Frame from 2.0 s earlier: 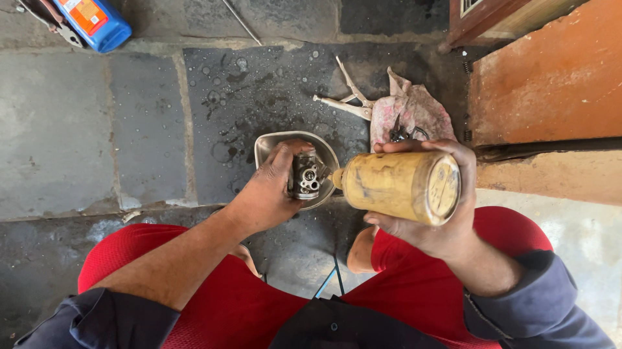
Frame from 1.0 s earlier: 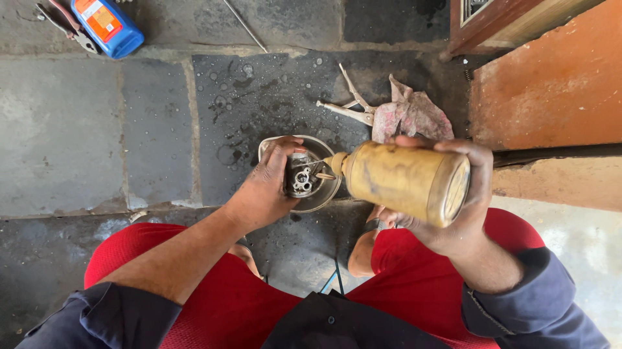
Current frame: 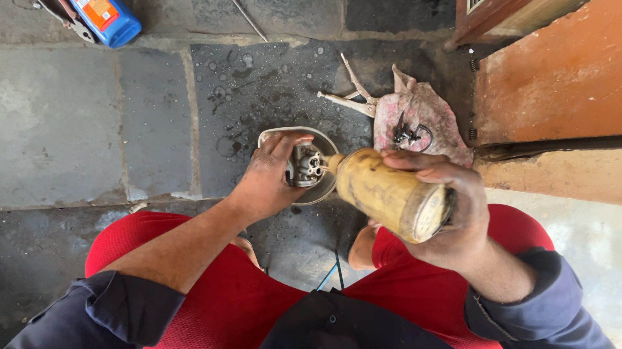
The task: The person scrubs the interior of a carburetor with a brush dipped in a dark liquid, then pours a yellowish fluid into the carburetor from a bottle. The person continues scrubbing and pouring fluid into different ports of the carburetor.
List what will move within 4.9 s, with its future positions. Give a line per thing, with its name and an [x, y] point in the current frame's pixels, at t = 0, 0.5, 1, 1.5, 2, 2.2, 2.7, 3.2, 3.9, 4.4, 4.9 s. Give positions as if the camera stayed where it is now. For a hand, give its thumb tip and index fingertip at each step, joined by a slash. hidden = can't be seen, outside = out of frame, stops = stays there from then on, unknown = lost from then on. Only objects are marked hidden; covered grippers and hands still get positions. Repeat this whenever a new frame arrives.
metal carburetor body: [305, 165] [305, 164] [303, 160] [303, 160] [300, 159] [298, 151] [297, 165] [288, 166] [291, 162] [286, 172] [285, 180]
yellow squeeze bottle: [391, 193] [392, 201] [392, 200] [387, 207] [412, 158] [429, 127] [421, 136] [421, 164] [414, 204] [344, 268] [333, 279]
left hand: [306, 188]/[308, 136] [303, 185]/[304, 135] [306, 181]/[302, 131] [303, 180]/[301, 132] [293, 174]/[301, 133] [279, 172]/[297, 146] [288, 189]/[306, 172] [289, 188]/[291, 142] [291, 171]/[285, 133] [267, 162]/[281, 160] [273, 175]/[284, 161]
right hand: [370, 224]/[424, 176] [376, 233]/[426, 185] [379, 232]/[423, 187] [379, 238]/[419, 193] [401, 187]/[466, 126] [431, 141]/[472, 99] [429, 155]/[464, 112] [407, 204]/[467, 127] [387, 251]/[458, 183] [353, 323]/[353, 329] [341, 341]/[338, 341]

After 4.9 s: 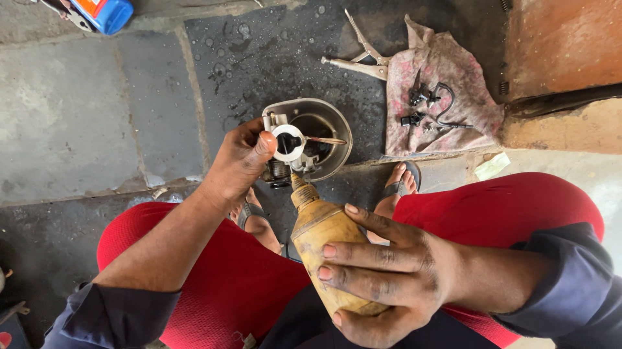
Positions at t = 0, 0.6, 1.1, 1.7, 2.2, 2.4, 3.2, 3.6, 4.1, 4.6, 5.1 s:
metal carburetor body: [285, 149] [290, 158] [290, 158] [294, 148] [297, 144] [299, 145] [300, 143] [297, 142] [296, 160] stops
yellow squeeze bottle: [335, 252] [339, 258] [342, 258] [433, 204] [431, 201] [436, 195] [400, 189] [372, 218] [348, 272] [429, 132] [430, 112]
left hand: [266, 144]/[286, 129] [271, 153]/[294, 140] [284, 162]/[290, 135] [298, 180]/[297, 128] [290, 176]/[300, 125] [291, 178]/[302, 137] [298, 136]/[296, 114] [300, 140]/[298, 115] [290, 154]/[299, 130] [296, 150]/[296, 128] [299, 151]/[296, 128]
right hand: [345, 315]/[340, 315] [354, 323]/[347, 326] [350, 323]/[347, 320] [426, 257]/[483, 188] [413, 256]/[483, 191] [419, 250]/[494, 167] [389, 240]/[428, 175] [372, 272]/[379, 245] [357, 331]/[358, 327] [419, 162]/[473, 95] [435, 141]/[474, 76]

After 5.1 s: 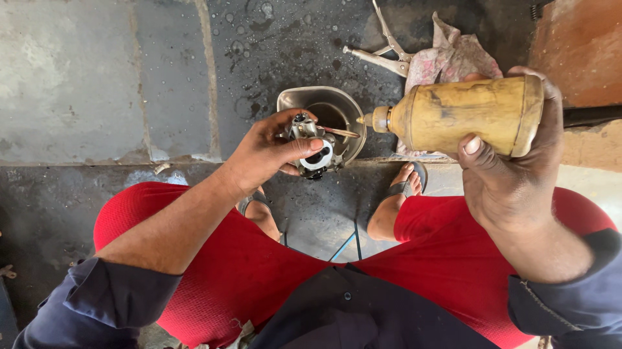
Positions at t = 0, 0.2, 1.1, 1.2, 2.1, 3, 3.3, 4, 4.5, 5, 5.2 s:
metal carburetor body: [312, 147] [307, 138] [312, 129] [311, 120] [318, 122] [318, 118] [318, 117] [319, 122] [319, 127] stops
yellow squeeze bottle: [465, 116] [468, 122] [402, 169] [398, 172] [377, 178] [435, 142] [425, 151] [400, 169] [383, 182] [371, 201] [375, 202]
left hand: [318, 143]/[314, 118] [306, 119]/[311, 109] [289, 114]/[319, 115] [284, 113]/[312, 112] [293, 104]/[313, 113] [316, 114]/[311, 98] [292, 101]/[310, 85] [297, 101]/[330, 103] stops
right hand: [469, 146]/[515, 84] [465, 155]/[529, 83] [383, 193]/[429, 148] [377, 195]/[427, 152] [366, 196]/[385, 163] [404, 163]/[468, 124] [393, 172]/[450, 131] [379, 190]/[425, 155] [378, 202]/[402, 174] [363, 235]/[382, 194] [365, 242]/[385, 197]

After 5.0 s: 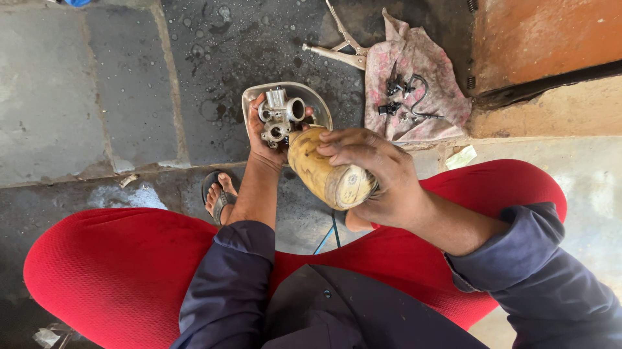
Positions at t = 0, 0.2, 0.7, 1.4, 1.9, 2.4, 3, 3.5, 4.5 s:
metal carburetor body: [281, 116] [281, 117] [286, 113] [284, 121] [284, 116] [282, 116] [284, 112] [279, 116] [281, 104]
yellow squeeze bottle: [328, 167] [331, 166] [357, 134] [356, 140] [355, 142] [353, 146] [357, 139] [365, 98] [341, 140]
left hand: [261, 94]/[287, 94] [262, 95]/[287, 94] [261, 97]/[286, 94] [267, 99]/[297, 89] [266, 99]/[291, 95] [271, 101]/[293, 100] [260, 90]/[283, 91] [286, 101]/[273, 106] [255, 88]/[292, 98]
right hand: [326, 203]/[336, 157] [328, 209]/[338, 158] [344, 167]/[368, 115] [353, 163]/[371, 125] [351, 172]/[365, 130] [341, 182]/[370, 139] [343, 165]/[367, 122] [350, 121]/[388, 74] [338, 161]/[352, 124]

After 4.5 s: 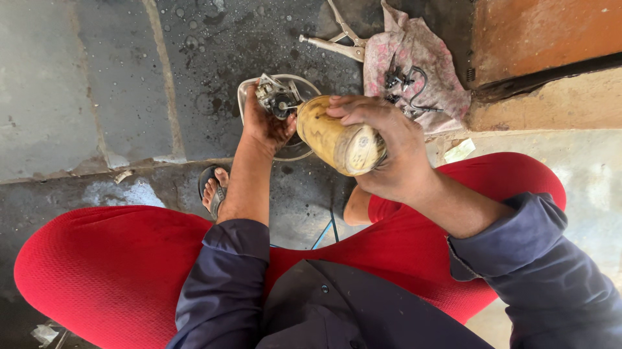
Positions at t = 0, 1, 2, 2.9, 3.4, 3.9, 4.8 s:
metal carburetor body: [277, 97] [274, 81] [286, 96] [290, 96] [293, 97] [298, 99] [301, 99]
yellow squeeze bottle: [338, 135] [346, 122] [349, 123] [346, 122] [350, 113] [376, 86] [400, 78]
left hand: [250, 81]/[288, 91] [242, 65]/[280, 72] [279, 79]/[290, 79] [306, 112]/[295, 79] [301, 112]/[294, 74] [309, 122]/[311, 80] [307, 126]/[318, 80]
right hand: [335, 156]/[348, 118] [341, 143]/[358, 107] [344, 147]/[360, 110] [344, 142]/[355, 105] [346, 136]/[359, 95] [356, 107]/[398, 56] [377, 103]/[431, 52]

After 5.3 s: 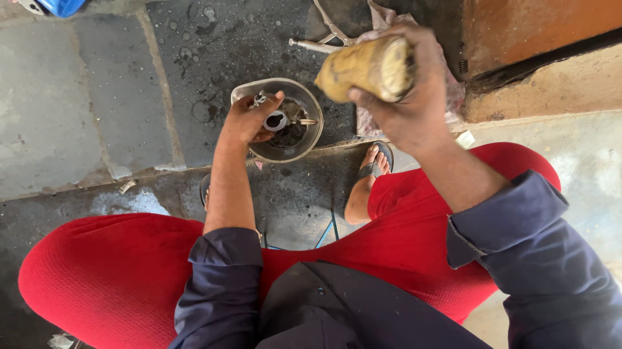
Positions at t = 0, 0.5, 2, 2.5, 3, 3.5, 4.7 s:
metal carburetor body: [272, 115] [250, 108] [247, 74] [208, 75] [194, 107] [150, 96] [139, 83]
yellow squeeze bottle: [364, 71] [361, 63] hidden hidden hidden hidden [316, 81]
left hand: [278, 96]/[254, 102] [261, 92]/[236, 91] [212, 56]/[232, 60] [121, 114]/[175, 33] [94, 114]/[166, 60] [36, 106]/[113, 51] [46, 100]/[91, 50]
right hand: [345, 93]/[386, 41] [360, 69]/[398, 29] [262, 78]/[255, 53] [238, 62]/outside [216, 89]/[195, 13] [178, 122]/[158, 28] [190, 178]/[156, 108]

